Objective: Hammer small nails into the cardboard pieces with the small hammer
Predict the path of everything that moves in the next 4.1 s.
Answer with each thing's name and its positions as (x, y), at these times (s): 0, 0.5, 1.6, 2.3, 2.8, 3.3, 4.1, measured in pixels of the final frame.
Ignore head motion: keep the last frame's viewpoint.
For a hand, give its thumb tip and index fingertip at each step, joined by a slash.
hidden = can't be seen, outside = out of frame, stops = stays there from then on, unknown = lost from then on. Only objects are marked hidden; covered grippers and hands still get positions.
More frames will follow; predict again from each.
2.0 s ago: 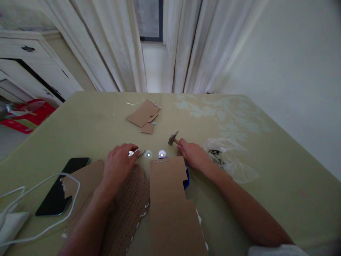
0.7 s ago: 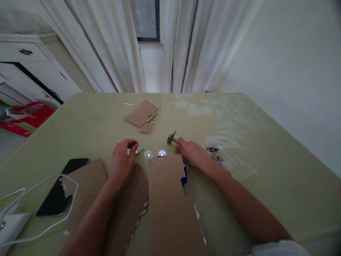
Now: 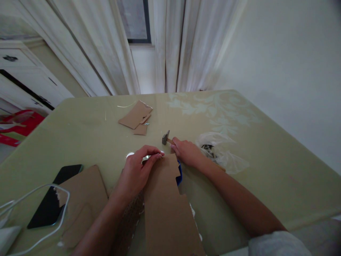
small wooden-handled hammer: (170, 142) (170, 141) (169, 141) (171, 141) (178, 150) (178, 145) (178, 146)
right hand: (171, 146)/(173, 145) (171, 146)/(173, 145) (171, 146)/(172, 145) (172, 143)/(175, 145) (179, 156)/(186, 162) (180, 150)/(186, 154) (180, 150)/(186, 155)

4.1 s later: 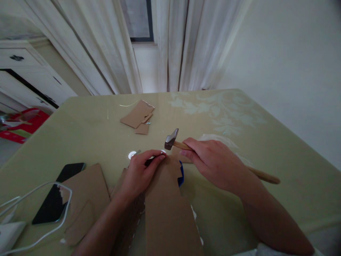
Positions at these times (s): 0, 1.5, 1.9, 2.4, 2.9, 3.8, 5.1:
small wooden-handled hammer: (180, 146) (179, 148) (178, 148) (175, 151) (176, 152) (173, 153) (175, 141)
left hand: (163, 155)/(166, 156) (163, 157)/(166, 159) (163, 156)/(167, 158) (164, 158)/(166, 161) (167, 163)/(165, 158) (167, 163)/(164, 153) (135, 154)/(135, 156)
right hand: (182, 151)/(188, 155) (178, 154)/(184, 160) (178, 154)/(183, 159) (178, 155)/(184, 162) (178, 157)/(184, 163) (174, 158)/(179, 162) (176, 144)/(179, 147)

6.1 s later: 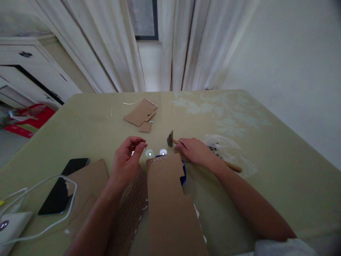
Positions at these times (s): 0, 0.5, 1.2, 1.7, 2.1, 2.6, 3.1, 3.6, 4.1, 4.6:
small wooden-handled hammer: (176, 142) (175, 142) (175, 141) (175, 142) (175, 142) (186, 139) (184, 145) (180, 149) stops
small silver nail: (145, 144) (167, 153) (167, 153) (167, 153) (168, 154) (169, 154) stops
left hand: (144, 143)/(144, 143) (165, 151)/(166, 153) (165, 152)/(167, 154) (165, 152)/(167, 154) (166, 154)/(168, 154) (167, 155)/(169, 155) (167, 156)/(169, 157) stops
right hand: (177, 144)/(180, 148) (177, 145)/(179, 148) (177, 145)/(179, 148) (176, 145)/(179, 148) (176, 145)/(179, 148) (187, 143)/(191, 149) (184, 151)/(189, 156) stops

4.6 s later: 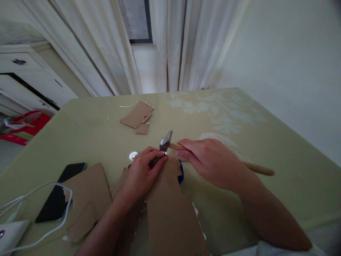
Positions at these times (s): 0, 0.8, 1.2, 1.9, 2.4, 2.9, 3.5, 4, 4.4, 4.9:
small wooden-handled hammer: (175, 146) (176, 146) (174, 153) (176, 138) (175, 140) stops
small silver nail: hidden (138, 153) (138, 153) (138, 153) (138, 153) (135, 146) (138, 156) (143, 157) (147, 161) (152, 160)
left hand: (165, 157)/(167, 158) (170, 161)/(165, 156) (170, 162)/(165, 154) (137, 153)/(135, 149) (137, 156)/(137, 158) (136, 151)/(137, 149) (140, 158)/(139, 158) (146, 159)/(145, 159) (149, 161)/(149, 162) (151, 161)/(152, 161)
right hand: (178, 152)/(184, 157) (178, 152)/(180, 156) (177, 154)/(180, 159) (177, 140)/(180, 144) (176, 142)/(179, 146) (177, 142)/(178, 146) (176, 142)/(179, 146) (175, 143)/(178, 147) stops

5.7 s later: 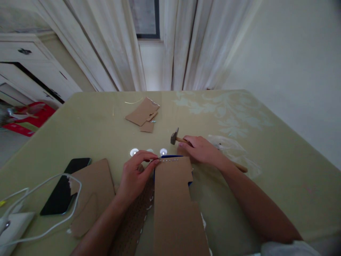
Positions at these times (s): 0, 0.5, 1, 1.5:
small wooden-handled hammer: (180, 140) (177, 147) stops
right hand: (179, 144)/(184, 150) (168, 162)/(181, 157) stops

